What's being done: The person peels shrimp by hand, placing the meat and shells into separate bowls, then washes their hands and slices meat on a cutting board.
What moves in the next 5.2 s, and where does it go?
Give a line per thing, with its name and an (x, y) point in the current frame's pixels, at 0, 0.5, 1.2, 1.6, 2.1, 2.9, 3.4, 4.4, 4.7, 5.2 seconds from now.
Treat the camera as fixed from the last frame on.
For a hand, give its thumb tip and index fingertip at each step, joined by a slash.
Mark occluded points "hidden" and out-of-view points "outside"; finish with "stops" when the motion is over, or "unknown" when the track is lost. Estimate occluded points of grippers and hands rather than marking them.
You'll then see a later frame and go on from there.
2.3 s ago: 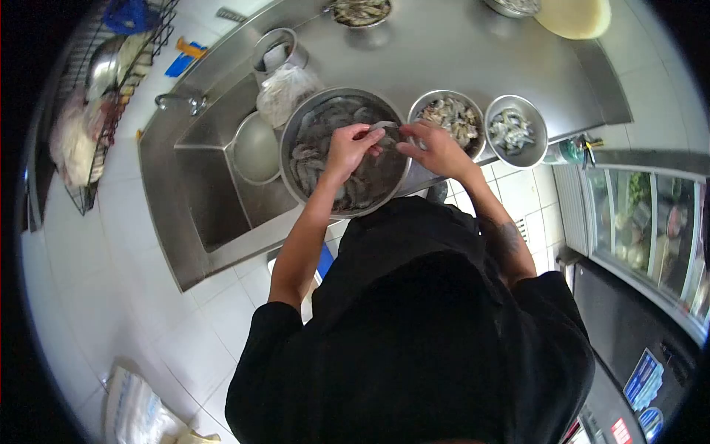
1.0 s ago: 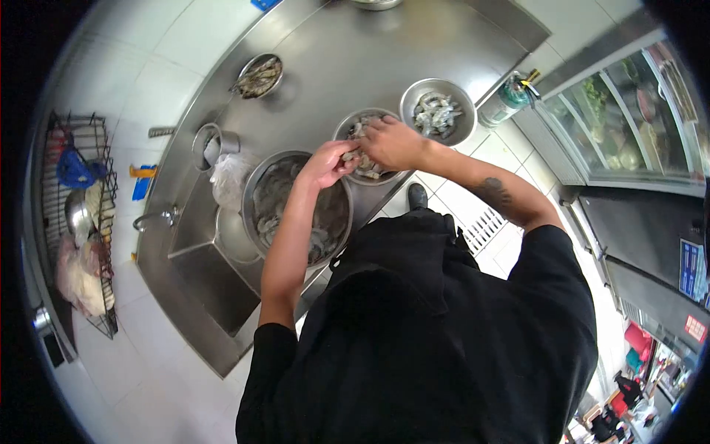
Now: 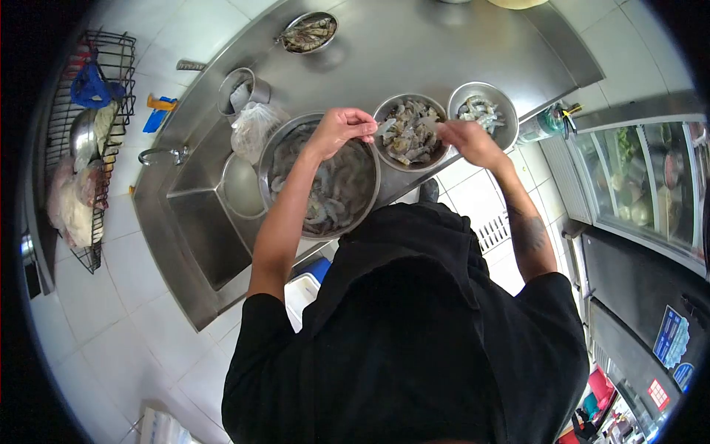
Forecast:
raw grey shrimp: (442, 132) (411, 138) (433, 134) (474, 121) (438, 137) hidden hidden hidden hidden hidden
raw grey shrimp: hidden hidden hidden hidden hidden hidden hidden hidden (326, 155) (358, 128)
left hand: (373, 124)/(376, 122) (409, 146)/(408, 134) (412, 141)/(405, 136) (411, 139)/(414, 122) (429, 138)/(423, 134) (334, 147)/(326, 141) (374, 143)/(370, 130) (345, 176)/(345, 169) (310, 154)/(313, 149) (355, 139)/(351, 119)
right hand: (440, 126)/(441, 134) (410, 125)/(408, 131) (442, 124)/(440, 131) (476, 121)/(474, 120) (451, 127)/(445, 123) (358, 150)/(357, 149) (393, 126)/(390, 126) (370, 157)/(371, 152) (343, 165)/(341, 145) (370, 133)/(371, 131)

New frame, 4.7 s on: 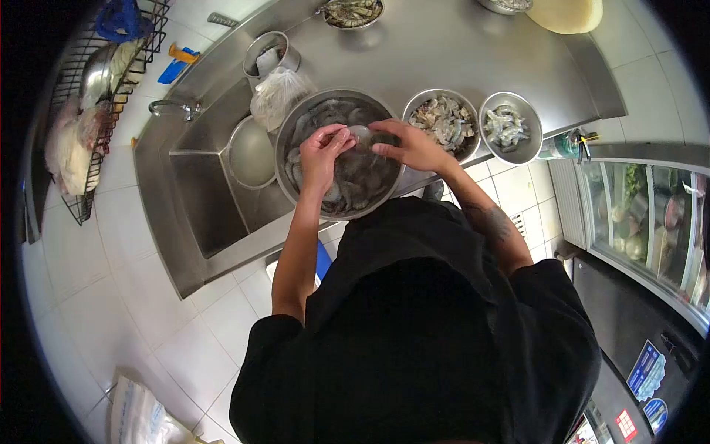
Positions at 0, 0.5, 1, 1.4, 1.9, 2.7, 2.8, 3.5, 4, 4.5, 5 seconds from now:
raw grey shrimp: (359, 133) (400, 112) (440, 117) (435, 102) (457, 128) (444, 135) (443, 134) (447, 125) (458, 130) (467, 138) (466, 135)
left hand: (342, 129)/(345, 124) (397, 122)/(395, 101) (433, 112)/(427, 111) (438, 104)/(430, 98) (417, 115)/(418, 109) (425, 126)/(426, 122) (421, 127)/(423, 124) (442, 140)/(444, 126) (448, 144)/(446, 136) (457, 148)/(461, 142) (449, 150)/(448, 145)
right hand: (376, 146)/(375, 126) (411, 119)/(411, 117) (447, 117)/(450, 120) (439, 113)/(440, 106) (454, 120)/(455, 118) (453, 136)/(454, 137) (455, 135)/(455, 137) (444, 120)/(441, 125) (463, 126)/(459, 130) (466, 136)/(463, 135) (478, 136)/(476, 131)

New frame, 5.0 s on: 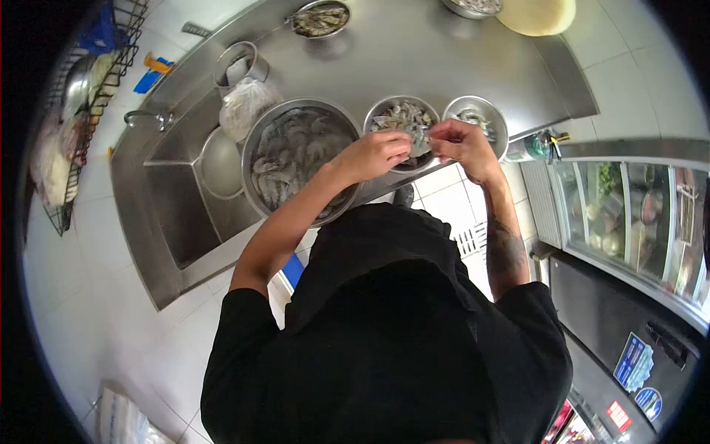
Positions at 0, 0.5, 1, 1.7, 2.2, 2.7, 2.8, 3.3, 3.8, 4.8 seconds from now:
raw grey shrimp: (423, 140) (426, 148) (488, 128) hidden hidden hidden hidden hidden hidden hidden
raw grey shrimp: hidden hidden hidden (312, 130) (393, 112) (393, 123) (396, 126) (398, 139) (430, 137) (415, 144)
left hand: (407, 156)/(405, 151) (418, 165)/(417, 160) (330, 122)/(332, 104) (320, 134)/(319, 132) (392, 117)/(387, 107) (393, 123)/(400, 127) (394, 123)/(402, 128) (389, 143)/(386, 135) (367, 134)/(367, 132) (408, 149)/(405, 145)
right hand: (435, 141)/(433, 136) (428, 152)/(429, 149) (490, 133)/(491, 115) (350, 153)/(352, 133) (395, 126)/(397, 120) (404, 131)/(398, 113) (408, 133)/(401, 124) (404, 143)/(408, 144) (428, 132)/(430, 140) (414, 131)/(413, 140)

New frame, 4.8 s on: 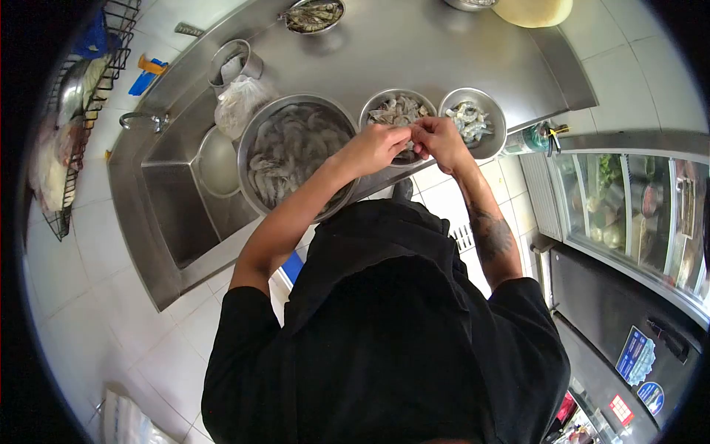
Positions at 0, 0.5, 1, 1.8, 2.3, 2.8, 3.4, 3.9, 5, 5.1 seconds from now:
raw grey shrimp: (412, 138) (412, 130) (407, 135) (425, 133) (431, 125) (454, 127) (420, 139) hidden hidden hidden
left hand: (405, 143)/(401, 138) (406, 144)/(403, 139) (397, 150)/(396, 142) (399, 136)/(410, 130) (412, 134)/(417, 126) (411, 130)/(408, 116) (413, 123)/(409, 122) (299, 180)/(292, 182) (273, 180)/(274, 177) (263, 171)/(265, 168)
right hand: (410, 124)/(410, 134) (409, 133)/(410, 133) (408, 128)/(405, 122) (433, 133)/(432, 127) (436, 119)/(436, 116) (456, 134)/(449, 128) (435, 140)/(433, 126) (401, 145)/(397, 133) (304, 196)/(287, 180) (292, 189)/(280, 175)

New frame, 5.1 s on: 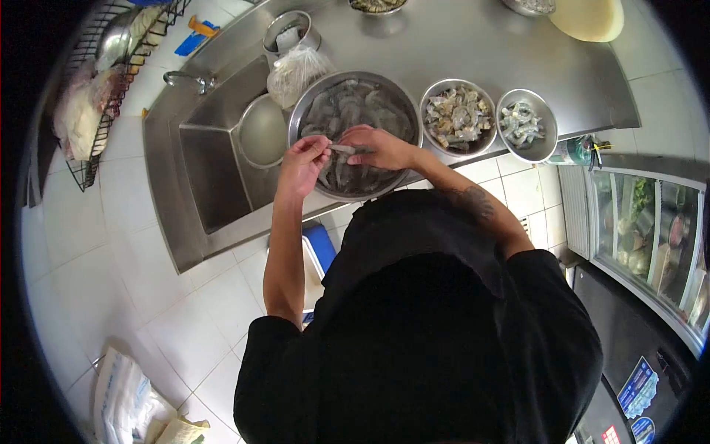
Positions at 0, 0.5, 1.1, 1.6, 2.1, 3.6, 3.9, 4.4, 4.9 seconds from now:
raw grey shrimp: (343, 149) (427, 106) (455, 86) (459, 109) (466, 118) (487, 116) (481, 120) (496, 124) (511, 137)
left hand: (319, 138)/(322, 136) (417, 96)/(415, 81) (456, 86)/(449, 78) (445, 108)/(446, 104) (445, 108)/(446, 104) (480, 126)/(480, 120) (473, 131)/(473, 125) (479, 126)/(472, 121) (465, 100)/(455, 100)
right hand: (349, 160)/(337, 145) (435, 111)/(435, 104) (465, 107)/(469, 96) (473, 116)/(474, 114) (481, 120)/(485, 128) (486, 111)/(483, 118) (483, 111)/(483, 121) (506, 118)/(507, 126) (520, 128)/(520, 124)

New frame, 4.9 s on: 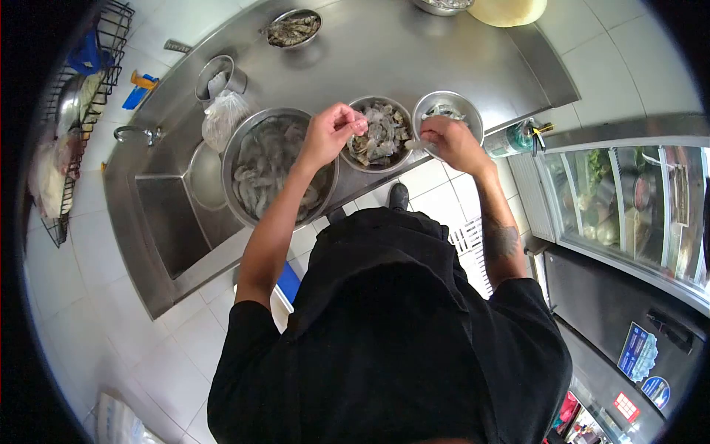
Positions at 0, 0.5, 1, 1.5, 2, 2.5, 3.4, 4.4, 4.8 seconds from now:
raw grey shrimp: hidden hidden hidden hidden (274, 158) (330, 133) (351, 128) (406, 128) (372, 135)
left hand: (364, 118)/(354, 121) (294, 170)/(290, 160) (285, 178)/(287, 172) (305, 162)/(294, 159) (284, 152)/(286, 145) (321, 133)/(321, 122) (349, 132)/(351, 121) (342, 127)/(340, 122) (369, 144)/(366, 131)
right hand: (425, 133)/(424, 129) (433, 127)/(435, 124) (312, 180)/(308, 169) (314, 168)/(319, 164) (295, 160)/(295, 146) (339, 132)/(339, 126) (362, 135)/(358, 122) (404, 125)/(405, 133) (371, 127)/(374, 134)

